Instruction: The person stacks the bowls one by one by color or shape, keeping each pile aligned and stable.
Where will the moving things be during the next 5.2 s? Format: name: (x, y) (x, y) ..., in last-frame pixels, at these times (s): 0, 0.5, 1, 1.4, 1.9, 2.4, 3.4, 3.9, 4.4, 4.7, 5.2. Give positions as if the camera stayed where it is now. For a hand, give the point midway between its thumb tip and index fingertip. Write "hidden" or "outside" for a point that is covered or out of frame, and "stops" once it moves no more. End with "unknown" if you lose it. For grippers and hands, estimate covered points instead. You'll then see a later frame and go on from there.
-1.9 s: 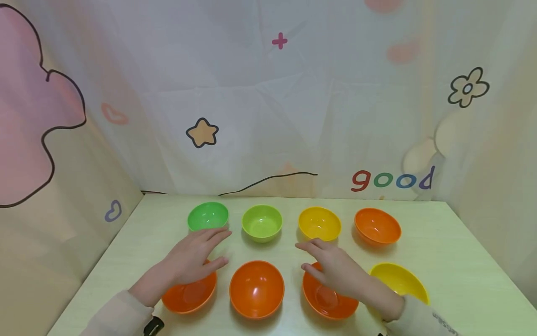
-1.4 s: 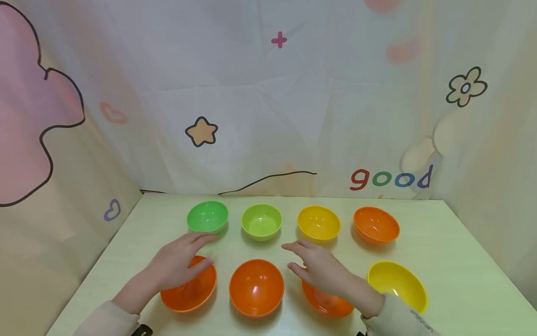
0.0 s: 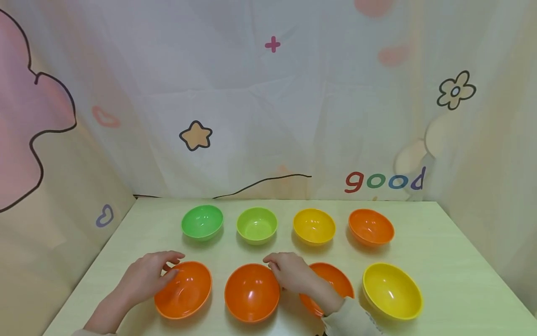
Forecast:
orange plastic bowl: (183, 290) (183, 290) (183, 291) (183, 291) (182, 291) (190, 276) (230, 274) (243, 281) (248, 287) (251, 289) (252, 290)
left hand: (188, 260) (188, 264) (187, 266) (186, 266) (186, 264) (194, 250) (232, 245) (243, 250) (248, 255) stops

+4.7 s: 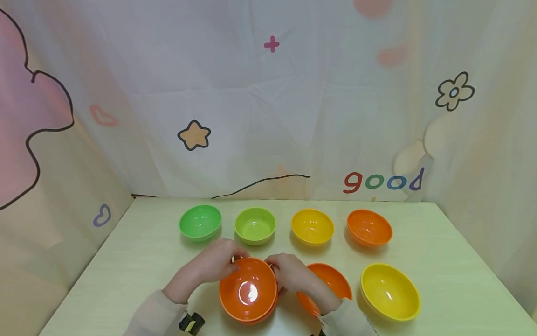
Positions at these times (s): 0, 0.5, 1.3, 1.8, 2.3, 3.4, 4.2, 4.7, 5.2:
left hand: (248, 257) (249, 258) (247, 257) (247, 256) (247, 258) (247, 258) (239, 254) (232, 256) (233, 261)

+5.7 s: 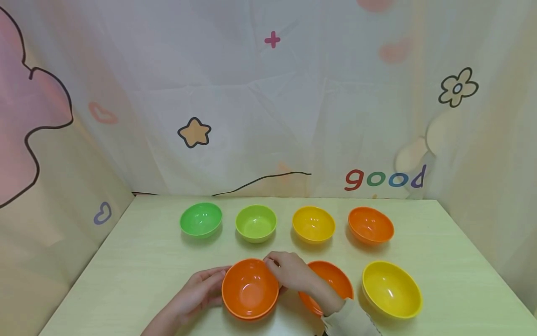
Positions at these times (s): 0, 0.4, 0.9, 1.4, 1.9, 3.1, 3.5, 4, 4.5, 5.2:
right hand: (264, 258) (264, 258) (264, 258) (267, 254) (275, 249) (311, 248) (318, 252) (324, 256) (327, 261) (327, 263)

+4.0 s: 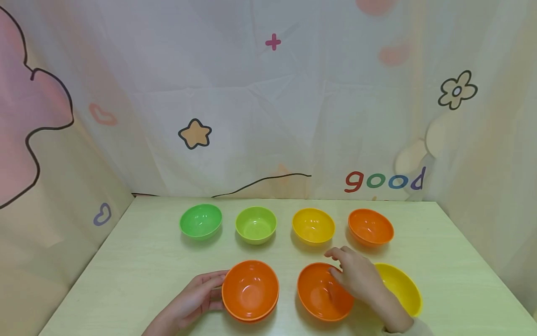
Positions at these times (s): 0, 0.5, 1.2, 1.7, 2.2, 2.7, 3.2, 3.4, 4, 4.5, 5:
orange plastic bowl: (326, 292) (326, 292) (326, 292) (326, 292) (325, 292) (325, 292) (323, 290) (321, 287) (314, 274) (299, 269) (278, 273)
right hand: (324, 258) (327, 263) (327, 265) (328, 265) (327, 266) (327, 266) (324, 263) (322, 260) (317, 247) (305, 241) (287, 243)

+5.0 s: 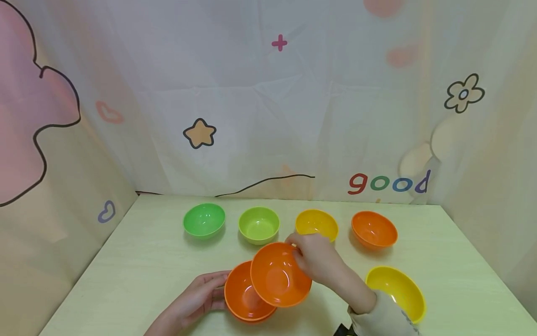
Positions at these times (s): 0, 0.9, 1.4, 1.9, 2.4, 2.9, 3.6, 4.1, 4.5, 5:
orange plastic bowl: (281, 274) (260, 284) (254, 287) stops
right hand: (291, 244) (271, 252) (265, 254) stops

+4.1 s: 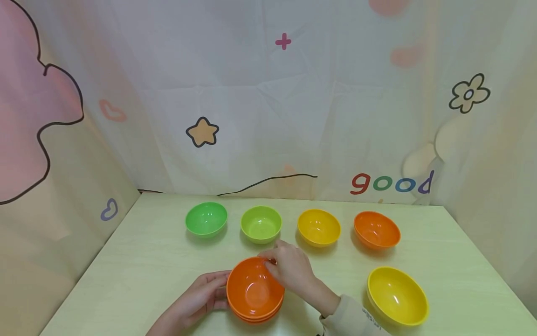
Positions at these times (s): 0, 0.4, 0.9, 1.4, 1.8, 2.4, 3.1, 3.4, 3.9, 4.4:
right hand: (264, 255) (264, 255) (264, 256) (263, 255) (264, 253) (280, 250) (305, 257) (318, 257) (345, 257) (370, 260)

